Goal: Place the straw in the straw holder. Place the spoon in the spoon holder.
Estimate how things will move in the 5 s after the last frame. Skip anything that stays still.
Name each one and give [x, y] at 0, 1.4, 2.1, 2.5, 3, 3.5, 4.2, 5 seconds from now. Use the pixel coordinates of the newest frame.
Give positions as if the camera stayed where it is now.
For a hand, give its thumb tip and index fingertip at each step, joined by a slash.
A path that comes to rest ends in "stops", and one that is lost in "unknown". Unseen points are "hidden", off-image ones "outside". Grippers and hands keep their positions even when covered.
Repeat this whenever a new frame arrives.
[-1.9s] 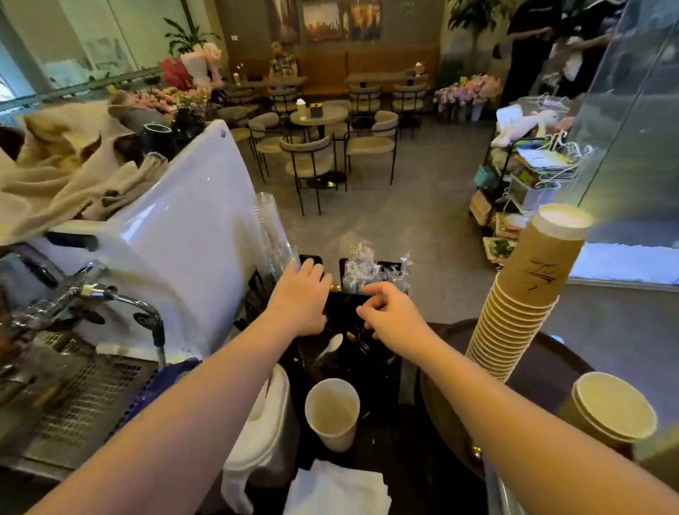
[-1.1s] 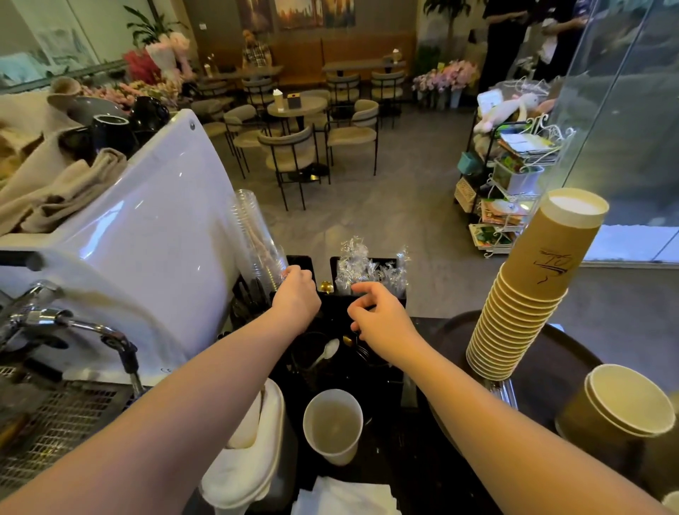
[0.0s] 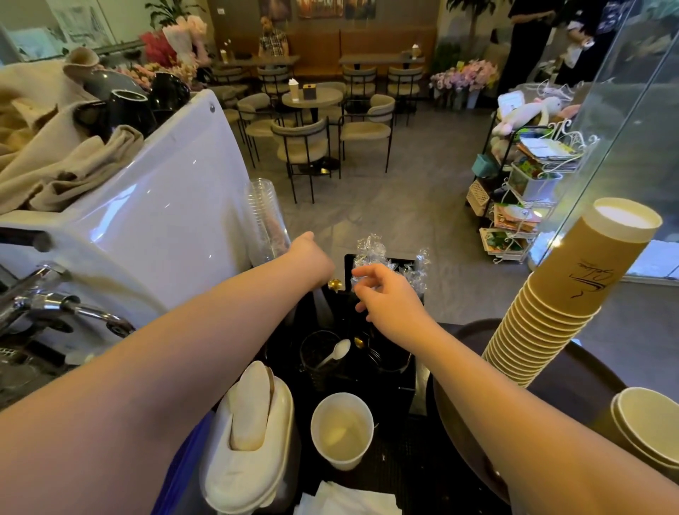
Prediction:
small bunch of wrapped clear straws: hidden [390, 180] [399, 245] [397, 268] hidden hidden hidden hidden
left hand: [305, 278]/[304, 282] [416, 122]/[430, 95] [419, 210]/[416, 202] [408, 246]/[409, 235] [387, 213]/[389, 218] [337, 258]/[339, 260] [332, 279]/[327, 285] [328, 254]/[334, 252]
right hand: [358, 283]/[351, 272] [372, 163]/[383, 176] [383, 236]/[397, 247] [386, 253]/[397, 259] [385, 243]/[393, 241] [380, 253]/[380, 250] [379, 259]/[376, 254] [375, 269]/[371, 262]

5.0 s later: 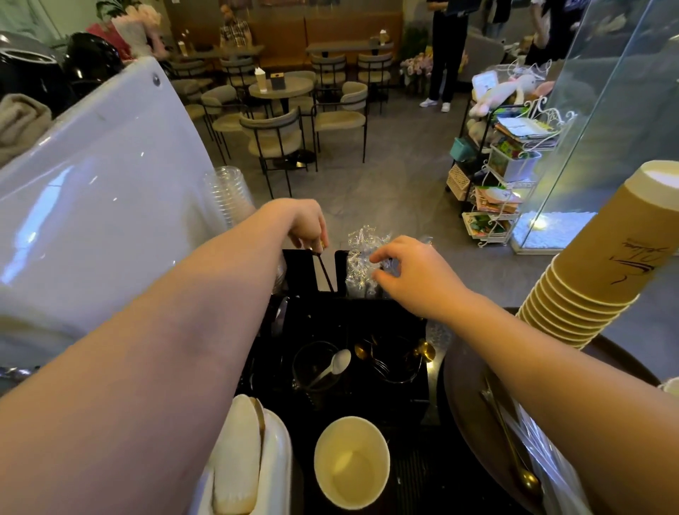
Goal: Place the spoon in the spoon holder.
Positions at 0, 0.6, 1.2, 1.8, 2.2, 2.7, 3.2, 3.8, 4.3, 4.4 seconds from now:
long gold spoon: [325, 272] [343, 228] [381, 368] hidden hidden hidden hidden hidden hidden hidden
bunch of gold spoons: [509, 441] [509, 441] [509, 441] [509, 441] [509, 441] [501, 416] [499, 409] [486, 421] [405, 318] [404, 311]
bundle of wrapped clear straws: [552, 467] [552, 467] [552, 467] [552, 467] [552, 467] [569, 509] [565, 505] outside stops
left hand: [317, 252]/[322, 249] [329, 183]/[335, 173] [394, 325]/[401, 324] [398, 361]/[411, 362] [557, 438]/[543, 427] [525, 437]/[504, 434] [508, 436]/[505, 438] [508, 418]/[509, 427] [425, 307]/[416, 292] [432, 290]/[422, 273]
right hand: [374, 266]/[368, 257] [385, 266]/[378, 251] [422, 327]/[405, 318] [562, 445]/[542, 436] [541, 466]/[544, 433] [535, 461]/[554, 426] [528, 466]/[548, 423] [510, 414]/[492, 379] [410, 329]/[414, 324] [401, 318]/[406, 321]

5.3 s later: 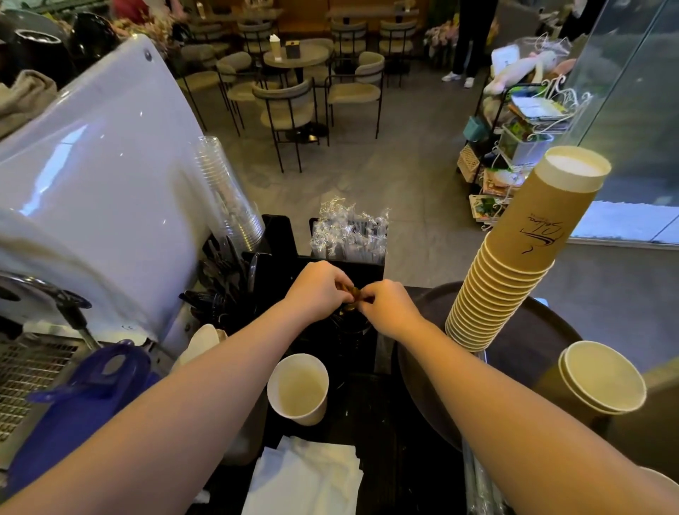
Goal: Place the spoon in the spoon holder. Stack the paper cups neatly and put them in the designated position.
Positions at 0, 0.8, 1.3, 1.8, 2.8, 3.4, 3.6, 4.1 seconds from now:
tall stack of brown paper cups: [518, 255] [518, 255] [525, 250] [537, 258] [572, 257] [598, 271] stops
two nested brown paper cups: [590, 385] [590, 385] [590, 385] [590, 385] outside outside outside [676, 72]
left hand: [353, 297]/[354, 288] [426, 293]/[422, 273] [565, 270]/[497, 196] [573, 253]/[525, 199] [591, 245]/[513, 170] outside outside outside
right hand: [358, 303]/[355, 307] [466, 323]/[463, 312] [463, 325]/[503, 314] [524, 342]/[563, 304] outside outside [633, 100]/outside [570, 163]/[604, 108]

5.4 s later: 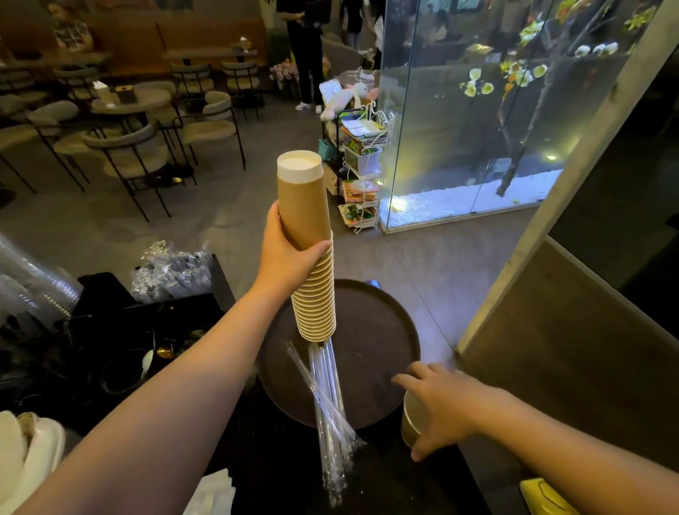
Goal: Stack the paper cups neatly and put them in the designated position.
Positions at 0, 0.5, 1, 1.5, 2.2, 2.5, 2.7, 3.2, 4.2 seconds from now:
tall stack of brown paper cups: [310, 260] [307, 254] [306, 255] [301, 253] [297, 254] [300, 255] [300, 252] [322, 238] [231, 96]
single brown paper cup: [419, 419] [420, 393] [316, 60] [265, 47] [294, 168] [299, 186] [297, 188] [328, 186] outside
left hand: [332, 241]/[287, 198] [329, 241]/[287, 204] [319, 224]/[273, 178] [264, 83]/[243, 54] [298, 194]/[276, 161] [289, 211]/[280, 184] [283, 238]/[270, 218] [337, 323]/[305, 291] [294, 263]/[249, 231]
right hand: [412, 454]/[389, 372] [416, 400]/[390, 345] [368, 48]/[372, 39] [261, 125]/[298, 64] [278, 224]/[301, 174] [280, 239]/[304, 194] [282, 243]/[307, 198] [302, 238]/[325, 198] [205, 56]/outside

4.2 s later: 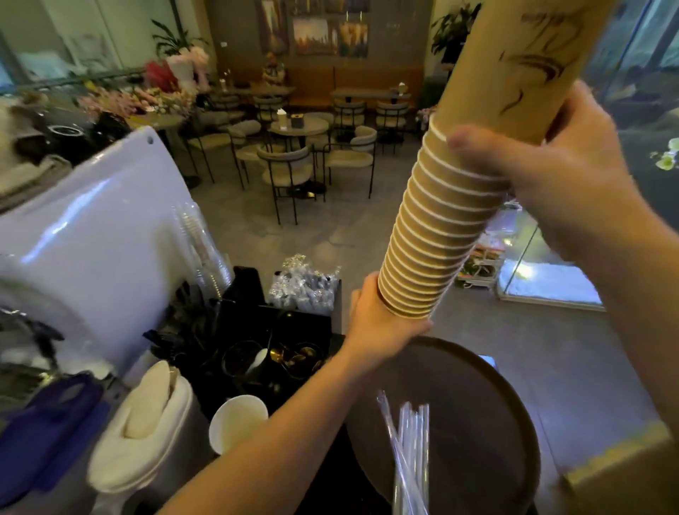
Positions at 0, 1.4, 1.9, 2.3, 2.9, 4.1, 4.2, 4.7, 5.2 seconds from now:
tall stack of brown paper cups: [462, 170] [257, 185] [250, 181] [246, 185] [238, 209] [244, 231] [243, 232] [245, 229] [248, 229]
single brown paper cup: [520, 58] [276, 107] [265, 104] [256, 111] [237, 140] [241, 172] [239, 174] [243, 172] [245, 172]
left hand: [431, 324]/[392, 276] [274, 289]/[256, 260] [276, 289]/[258, 265] [273, 294]/[258, 271] [268, 292]/[250, 274] [263, 285]/[251, 266] [262, 287]/[252, 266] [261, 280]/[249, 264] [260, 274]/[247, 261]
right hand: [456, 134]/[508, 72] [230, 165]/[278, 132] [222, 158]/[269, 127] [219, 165]/[262, 133] [210, 193]/[250, 159] [220, 214]/[259, 184] [216, 216]/[257, 184] [222, 216]/[257, 188] [225, 217]/[261, 197]

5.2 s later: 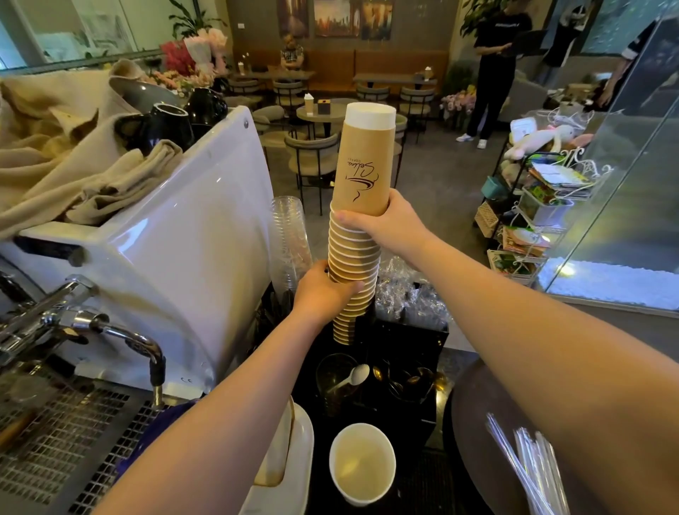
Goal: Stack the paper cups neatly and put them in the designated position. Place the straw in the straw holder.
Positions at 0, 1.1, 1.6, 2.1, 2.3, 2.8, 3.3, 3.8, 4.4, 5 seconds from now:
bundle of wrapped clear straws: [536, 474] [536, 474] outside outside [564, 509] [588, 431] [557, 290] [494, 182] [462, 219] [432, 273]
left hand: [363, 281]/[339, 264] [520, 432]/[514, 421] [543, 497]/[526, 495] outside [573, 497]/[573, 499] [599, 446]/[603, 431] [557, 358]/[531, 290] [405, 280]/[412, 246] [428, 294]/[425, 276] [425, 299]/[426, 285]
right hand: [337, 214]/[366, 190] [558, 439]/[559, 438] outside outside outside [615, 447]/[603, 418] [535, 252]/[528, 272] [486, 139]/[479, 152] [457, 187]/[450, 204] [410, 257]/[416, 277]

